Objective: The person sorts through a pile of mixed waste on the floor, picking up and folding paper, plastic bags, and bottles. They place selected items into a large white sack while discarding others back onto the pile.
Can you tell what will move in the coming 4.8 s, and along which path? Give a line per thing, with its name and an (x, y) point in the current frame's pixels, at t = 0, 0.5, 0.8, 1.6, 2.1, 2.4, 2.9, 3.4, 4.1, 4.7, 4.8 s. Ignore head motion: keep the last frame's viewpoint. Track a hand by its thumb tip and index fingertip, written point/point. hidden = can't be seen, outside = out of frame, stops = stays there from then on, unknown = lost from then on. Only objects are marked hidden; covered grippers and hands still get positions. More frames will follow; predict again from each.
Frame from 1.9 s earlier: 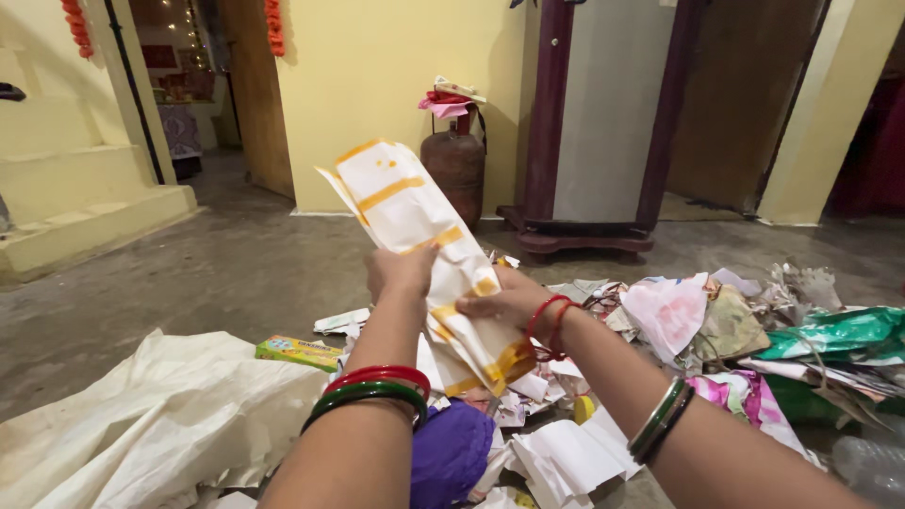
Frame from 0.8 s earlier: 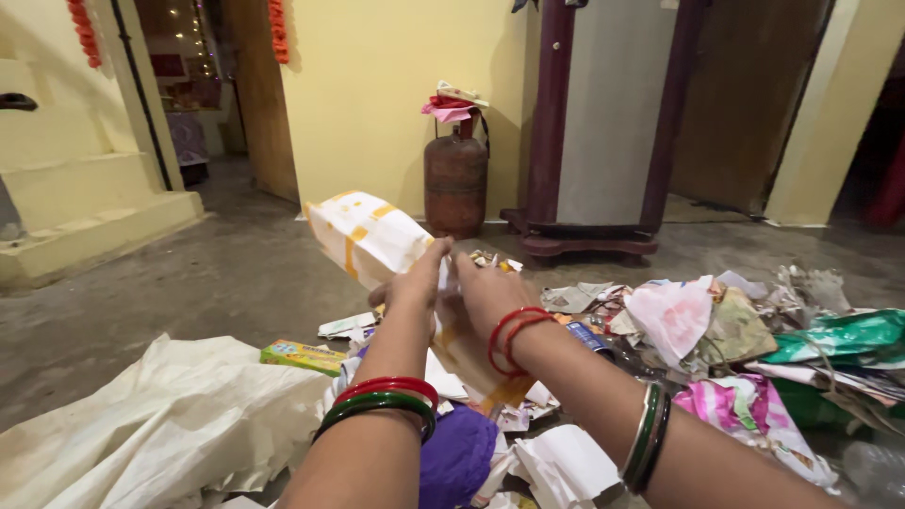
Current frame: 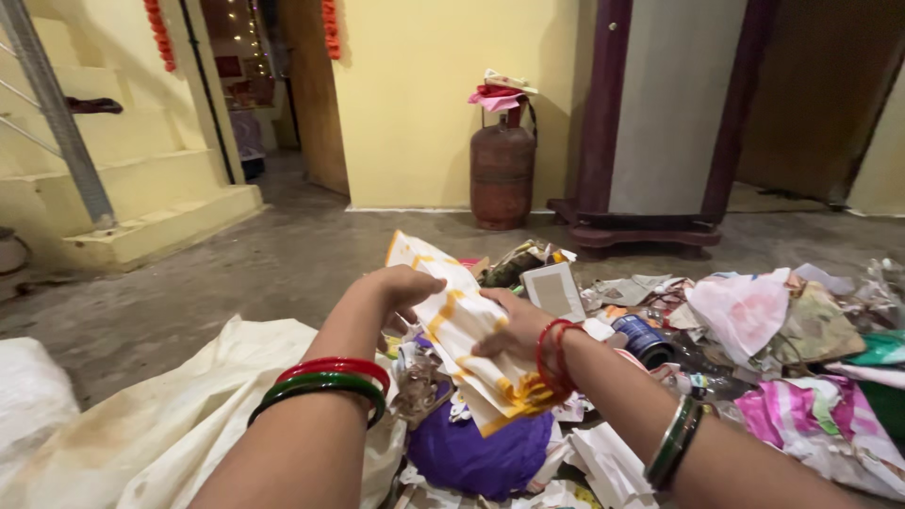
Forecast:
white paper bag with yellow stripes: (464, 332) (472, 297) (466, 289) (320, 356) (303, 370) (309, 355) (353, 395) (354, 431) (334, 404) (314, 400) (314, 408)
large white woven sack: (184, 417) (184, 417) (184, 417) (184, 417) (116, 480) (129, 456) (237, 437) (231, 408) (229, 376) (182, 381) (169, 386)
left hand: (442, 281)/(418, 287) (445, 281)/(426, 279) (448, 284)/(428, 282) (302, 416)/(251, 356) (263, 403)/(232, 394) (242, 346)/(225, 350) (215, 331)/(208, 340) (246, 306)/(246, 315) (284, 308)/(271, 254) (260, 337)/(259, 317) (243, 309)/(245, 301)
right hand: (473, 353)/(478, 294) (475, 316)/(495, 270) (470, 308)/(491, 266) (348, 375)/(351, 320) (344, 390)/(330, 326) (355, 388)/(339, 315) (411, 417)/(373, 360) (375, 435)/(355, 394) (326, 392)/(329, 357) (300, 381)/(301, 349) (308, 408)/(306, 375)

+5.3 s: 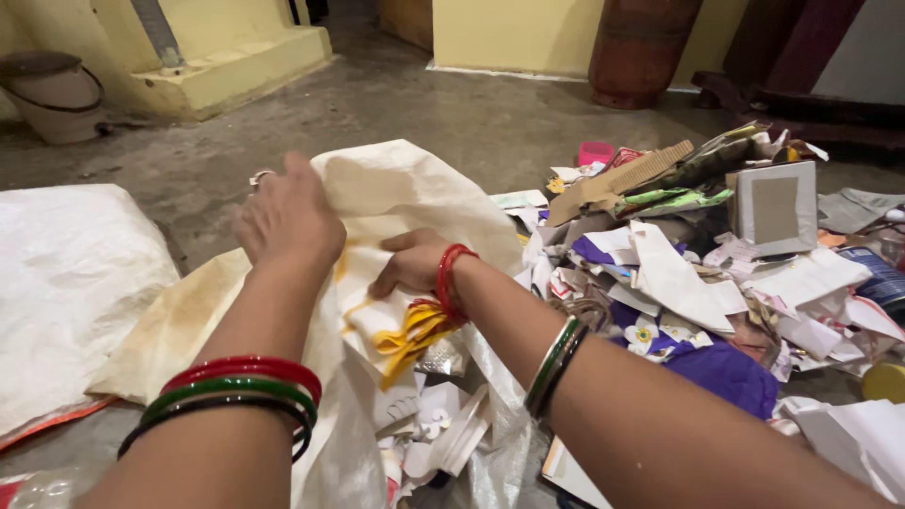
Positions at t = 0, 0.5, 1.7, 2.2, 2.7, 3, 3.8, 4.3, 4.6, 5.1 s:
white paper bag with yellow stripes: (389, 308) (338, 312) (334, 383) stops
large white woven sack: (346, 325) (323, 327) (417, 310) stops
purple bag with coil of twine: (714, 385) (714, 385) (714, 385) (714, 385) (694, 412) (682, 418) (677, 334) (673, 348) stops
flat white folded paper: (676, 277) (676, 277) (676, 277) (676, 277) (701, 263) (712, 276) (724, 292) (734, 304) stops
left hand: (312, 205)/(300, 177) (245, 247)/(230, 224) (620, 291)/(613, 243) (649, 383)/(604, 284) (666, 378)/(591, 280) (678, 378)/(575, 307) (699, 237)/(661, 203) (900, 212)/(825, 167) outside outside
right hand: (378, 297)/(380, 254) (357, 288)/(366, 287) (617, 335)/(616, 322) (679, 379)/(683, 326) (690, 377)/(732, 299) (686, 388)/(733, 309) (730, 232)/(711, 193) outside outside outside

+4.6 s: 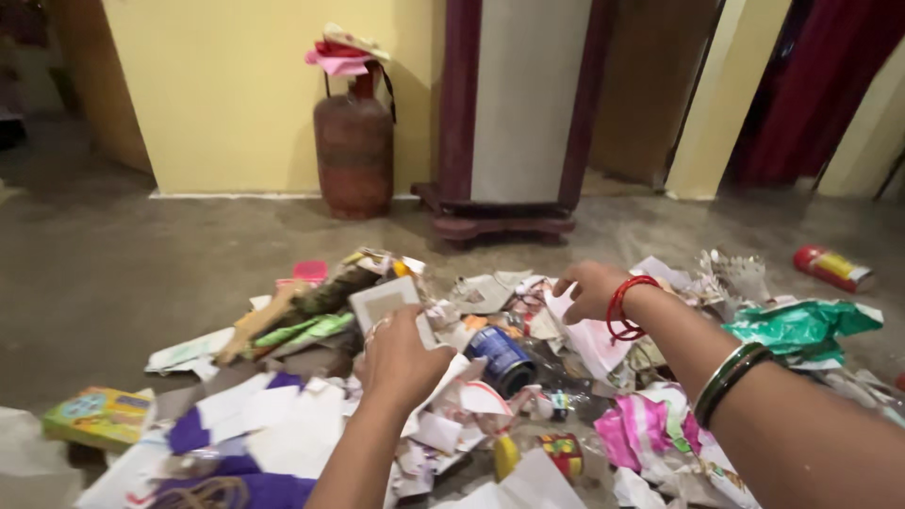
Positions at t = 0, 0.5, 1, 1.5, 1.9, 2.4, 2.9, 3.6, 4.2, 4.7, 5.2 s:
plastic jar with yellow lid: (549, 455) (549, 455) (549, 455) (552, 440) (532, 350) (556, 303) (548, 317) (309, 378) hidden hidden hidden
small clear water bottle with white cap: (563, 404) (563, 404) (563, 404) (555, 394) (598, 326) (607, 303) (609, 329) (386, 356) outside hidden hidden
left hand: (450, 353)/(419, 307) (546, 384)/(520, 343) (570, 449)/(531, 399) (539, 461)/(520, 407) (565, 384)/(504, 371) (587, 298)/(560, 307) (567, 308)/(540, 310) (337, 343)/(314, 349) unknown
right hand: (566, 324)/(558, 294) (559, 382)/(550, 355) (556, 409)/(559, 366) (555, 414)/(570, 387) (586, 322)/(590, 332) (606, 289)/(574, 300) (582, 297)/(559, 291) (338, 322)/(318, 308) unknown

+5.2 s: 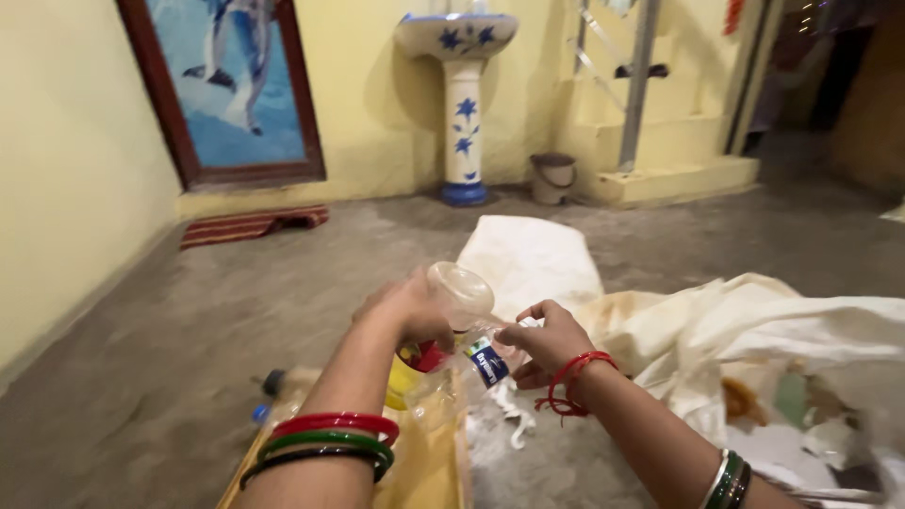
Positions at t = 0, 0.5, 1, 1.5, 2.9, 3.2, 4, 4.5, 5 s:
plastic jar with yellow lid: (431, 336) (361, 398) (278, 471) hidden hidden hidden hidden hidden hidden
small clear water bottle with white cap: (474, 370) (435, 502) hidden hidden hidden hidden hidden hidden hidden
left hand: (445, 350)/(424, 294) (416, 389)/(392, 365) (520, 272)/(484, 287) (776, 187)/(729, 221) outside outside outside outside outside
right hand: (497, 334)/(520, 321) (438, 427)/(449, 394) (512, 328)/(515, 302) (811, 261)/(811, 242) outside outside outside outside outside

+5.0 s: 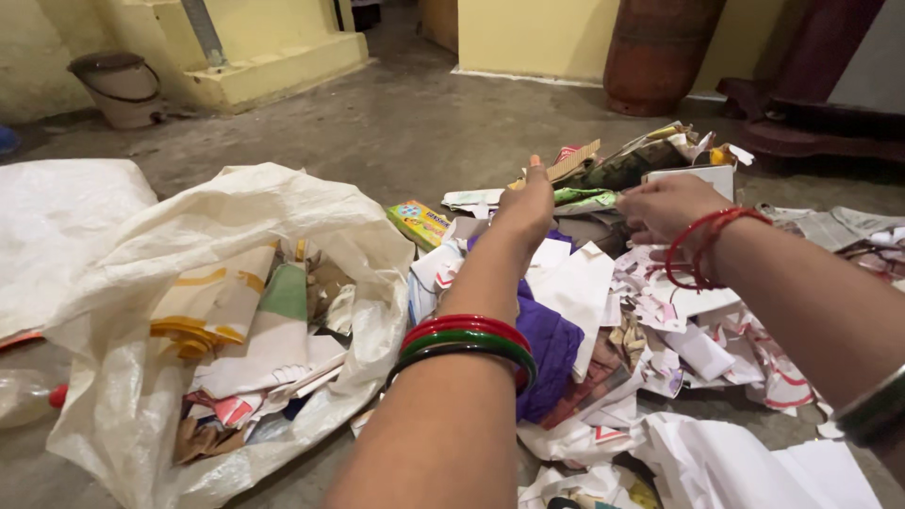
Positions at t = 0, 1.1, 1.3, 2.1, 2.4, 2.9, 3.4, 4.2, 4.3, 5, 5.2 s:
purple bag with coil of twine: (542, 353) (512, 356) (512, 329) (531, 243) (488, 232) (529, 245) (499, 210) (511, 178) (492, 178) (324, 242) (353, 314)
left hand: (534, 160)/(522, 196) (509, 316)/(498, 306) (498, 280)/(483, 267) (491, 238)/(488, 200) (449, 218)/(442, 186) (484, 231)/(478, 193) (476, 175)/(329, 122) (498, 133)/(475, 146) (493, 131)/(462, 132) (250, 159)/(256, 211) (221, 231)/(180, 253)
right hand: (620, 205)/(623, 212) (511, 324)/(519, 303) (517, 294)/(513, 278) (528, 218)/(518, 161) (492, 197)/(498, 166) (508, 222)/(521, 196) (503, 185)/(504, 170) (521, 154)/(506, 154) (514, 155)/(499, 158) (345, 224)/(357, 245) (342, 295)/(367, 300)

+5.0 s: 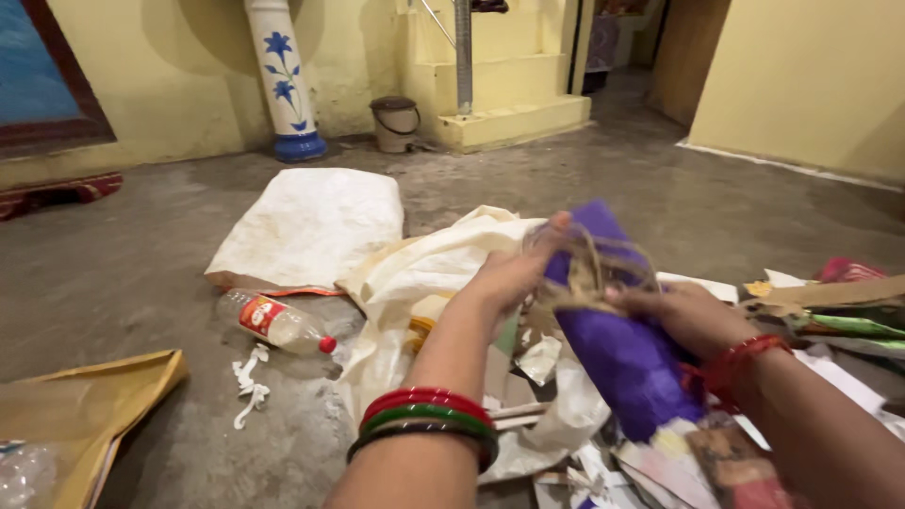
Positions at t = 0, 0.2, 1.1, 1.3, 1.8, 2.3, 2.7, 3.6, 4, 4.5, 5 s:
large white woven sack: (452, 325) (452, 325) (511, 316) (530, 284) (536, 290) (513, 316) (528, 339) stops
purple bag with coil of twine: (615, 318) (601, 387) (447, 309) (461, 268) (436, 336) (436, 336) (436, 336) hidden hidden hidden hidden
left hand: (563, 229)/(527, 264) (504, 275)/(456, 280) (398, 276)/(392, 266) (409, 230)/(405, 226) (412, 239)/(388, 229) (561, 246)/(489, 210) (661, 238)/(584, 223) outside outside outside outside
right hand: (612, 300)/(609, 320) (582, 362)/(595, 372) (449, 303)/(464, 281) (468, 273)/(505, 241) (461, 296)/(458, 287) (586, 247)/(579, 245) (738, 265)/(730, 263) outside outside outside outside

